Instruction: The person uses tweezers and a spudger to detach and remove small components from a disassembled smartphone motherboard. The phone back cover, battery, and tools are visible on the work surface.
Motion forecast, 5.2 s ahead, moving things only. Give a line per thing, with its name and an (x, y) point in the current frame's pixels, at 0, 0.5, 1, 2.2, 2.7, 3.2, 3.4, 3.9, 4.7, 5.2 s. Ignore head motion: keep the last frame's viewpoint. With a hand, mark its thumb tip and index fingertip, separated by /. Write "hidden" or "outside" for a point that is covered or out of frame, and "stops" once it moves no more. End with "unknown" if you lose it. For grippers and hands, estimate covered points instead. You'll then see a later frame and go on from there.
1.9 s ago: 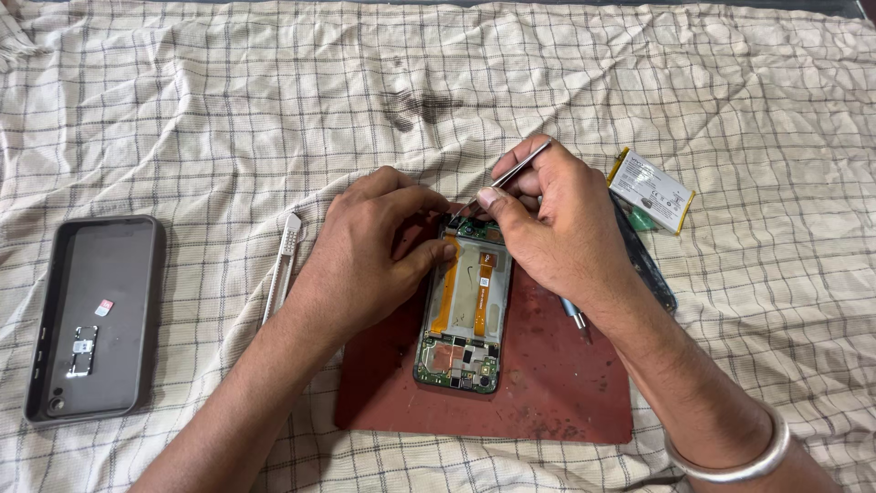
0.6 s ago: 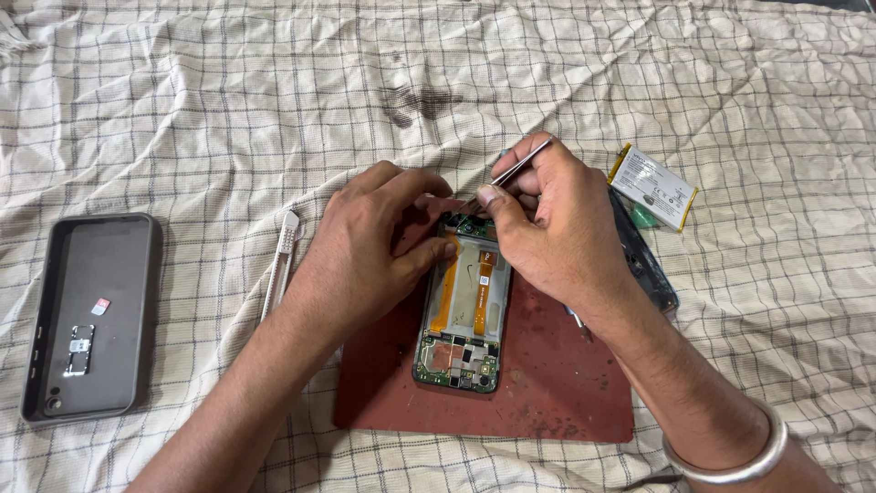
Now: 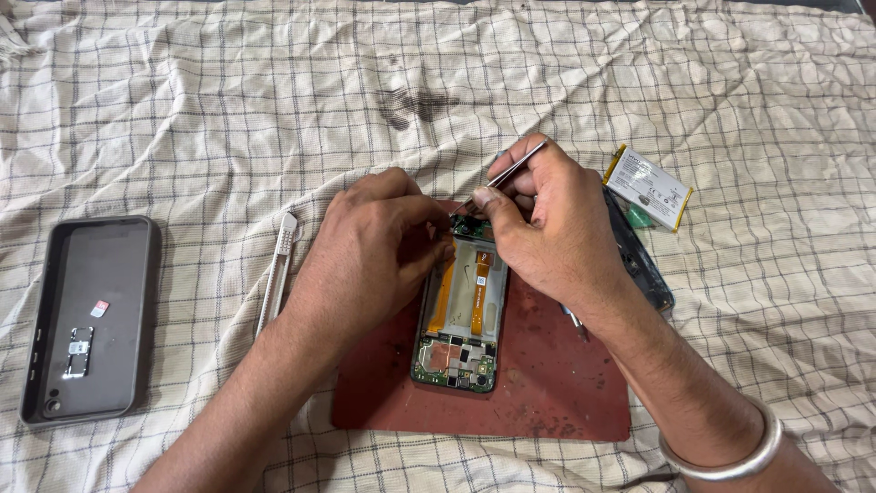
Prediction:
curved metal tweezers: (504, 175) (502, 176) (502, 176) (508, 209) (510, 207) (512, 204) (516, 202) (546, 178) (541, 178) (539, 177)
left hand: (443, 247)/(449, 213) (445, 247)/(443, 214) (436, 243)/(434, 216) (444, 250)/(429, 230) (443, 248)/(431, 225) (437, 250)/(438, 221) (439, 247)/(438, 214) (439, 249)/(438, 228) (442, 249)/(448, 223) (440, 250)/(447, 228)
right hand: (484, 192)/(491, 179) (483, 193)/(490, 180) (483, 193)/(493, 179) (483, 214)/(502, 211) (488, 212)/(508, 210) (489, 208)/(510, 208) (493, 207)/(517, 207) (523, 183)/(540, 175) (517, 183)/(532, 181) (516, 184)/(529, 180)

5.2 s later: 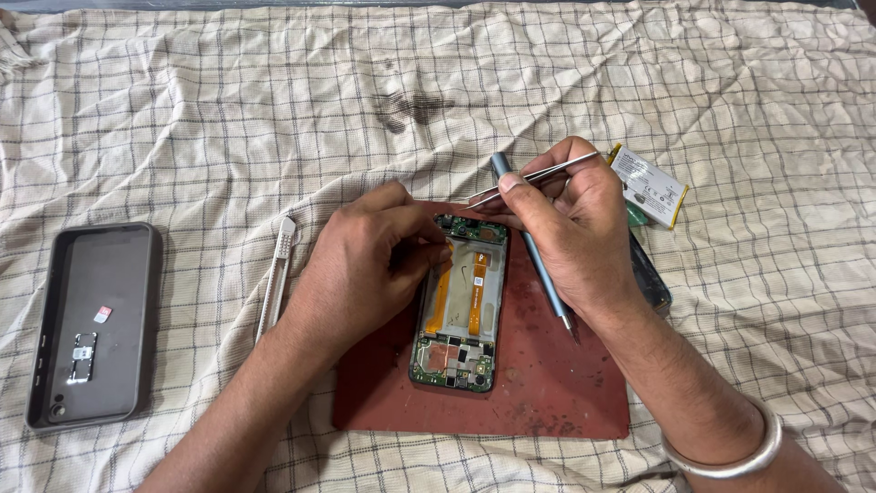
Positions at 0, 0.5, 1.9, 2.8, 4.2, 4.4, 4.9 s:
curved metal tweezers: (534, 178) (536, 178) (555, 182) (558, 244) (573, 190) (579, 178) (566, 174)
left hand: (436, 252)/(443, 230) (434, 259)/(441, 242) (450, 256)/(437, 211) (449, 258)/(437, 218) (447, 256)/(435, 221) (448, 253)/(429, 219) (444, 251)/(427, 218)
right hand: (511, 185)/(524, 181) (517, 186)/(528, 178) (531, 195)/(542, 180) (531, 247)/(539, 242) (549, 209)/(547, 204) (556, 197)/(554, 176) (549, 193)/(549, 179)

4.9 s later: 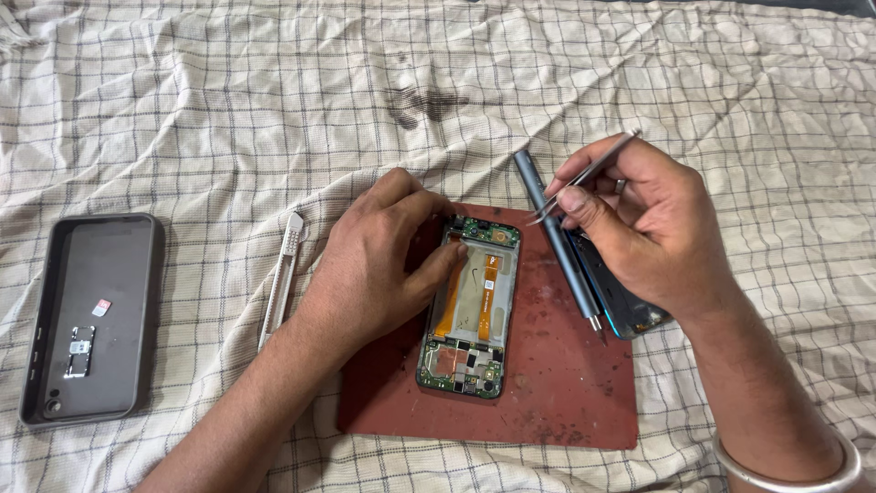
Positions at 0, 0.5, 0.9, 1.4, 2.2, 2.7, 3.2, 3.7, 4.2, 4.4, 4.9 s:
curved metal tweezers: (583, 177) (576, 220) (573, 229) (570, 201) (564, 212) (558, 211) (559, 182) (556, 181) stops
right hand: (565, 196)/(565, 181) (552, 225)/(561, 224) (550, 237)/(557, 234) (556, 206)/(589, 154) (548, 213)/(574, 202) (545, 219)/(568, 195) (546, 202)/(573, 145) (543, 202)/(563, 161) (545, 196)/(566, 163) (543, 193)/(562, 161) (546, 187)/(561, 157)

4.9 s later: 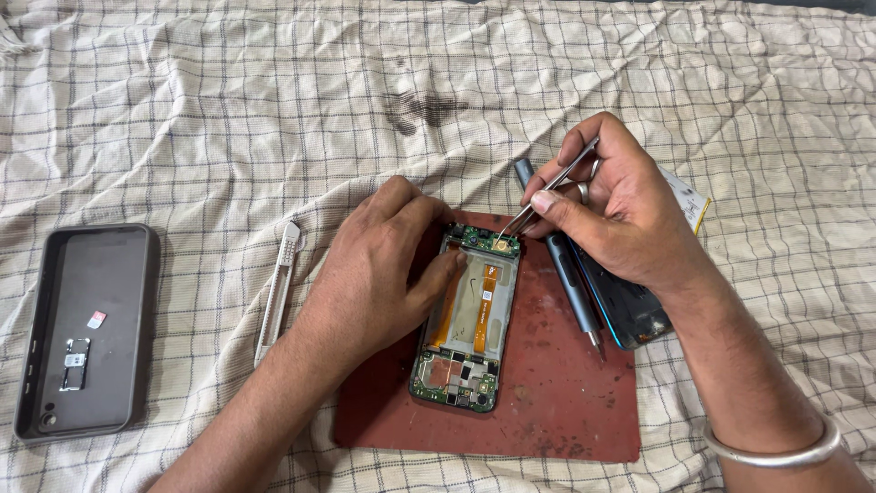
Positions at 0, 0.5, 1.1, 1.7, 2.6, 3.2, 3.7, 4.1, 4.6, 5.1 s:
curved metal tweezers: (550, 186) (557, 184) (582, 165) (565, 211) (569, 206) (558, 240) (561, 241) (555, 245) (548, 272) (524, 257)
small green circuit board: (485, 241) (486, 240) (480, 226) (486, 210) (486, 212) (480, 207) (478, 244) (481, 250) stops
left hand: (455, 259)/(439, 218) (456, 260)/(443, 216) (472, 249)/(469, 219) (463, 226)/(469, 201) (448, 218)/(459, 196) (450, 217)/(451, 189) (462, 229)/(448, 159) (473, 235)/(443, 179) (471, 233)/(428, 200) (473, 240)/(437, 210)
right hand: (546, 195)/(561, 165) (552, 191)/(567, 158) (578, 169)/(596, 124) (516, 232)/(511, 208) (528, 216)/(518, 210) (513, 234)/(517, 232) (514, 230)/(529, 162) (506, 221)/(573, 116) (494, 227)/(567, 133) (506, 227)/(536, 139)

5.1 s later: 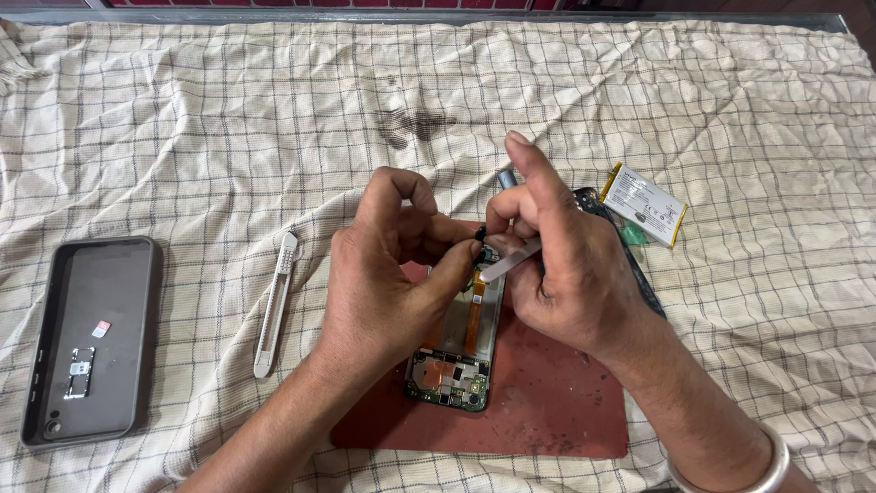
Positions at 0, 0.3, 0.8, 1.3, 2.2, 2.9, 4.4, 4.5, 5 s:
curved metal tweezers: (515, 257) (606, 181) (556, 183) (559, 195) (553, 196) (549, 196) (517, 271) (513, 272) (558, 231)
left hand: (466, 243)/(430, 214) (453, 232)/(423, 201) (447, 233)/(413, 198) (444, 233)/(409, 198) (451, 237)/(440, 217) (456, 239)/(472, 229) (450, 237)/(456, 227) (449, 237)/(457, 227) (464, 245)/(470, 216)
right hand: (498, 230)/(521, 145) (590, 184)/(553, 196) (539, 205)/(542, 173) (530, 211)/(550, 181) (532, 214)/(544, 181) (535, 217)/(538, 185) (487, 231)/(485, 226) (486, 232)/(487, 230) (517, 220)/(515, 224)

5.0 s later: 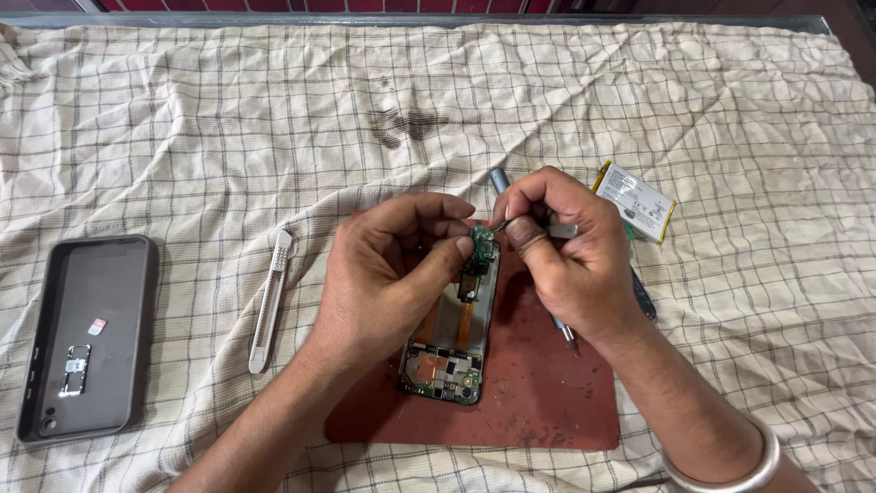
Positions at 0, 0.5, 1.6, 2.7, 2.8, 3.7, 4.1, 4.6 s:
curved metal tweezers: (554, 231) (596, 209) (614, 173) (552, 217) (569, 212) (508, 262) (509, 265) (539, 256)
small green circuit board: (476, 263) (478, 266) (469, 233) (473, 229) (471, 232) (473, 238) (473, 236) (466, 231)
tiny black rubber cover: (501, 226) (532, 194) (535, 164) stops
left hand: (461, 246)/(467, 217) (467, 252)/(481, 216) (440, 229)/(451, 192) (457, 236)/(468, 200) (454, 234)/(465, 194) (468, 251)/(480, 218) (465, 246)/(472, 219) (445, 233)/(449, 195)
right hand: (513, 220)/(512, 225) (537, 192)/(542, 196) (585, 164)/(582, 148) (513, 246)/(507, 235) (514, 236)/(509, 213) (501, 239)/(487, 166) (504, 239)/(492, 164) (505, 226)/(483, 200)

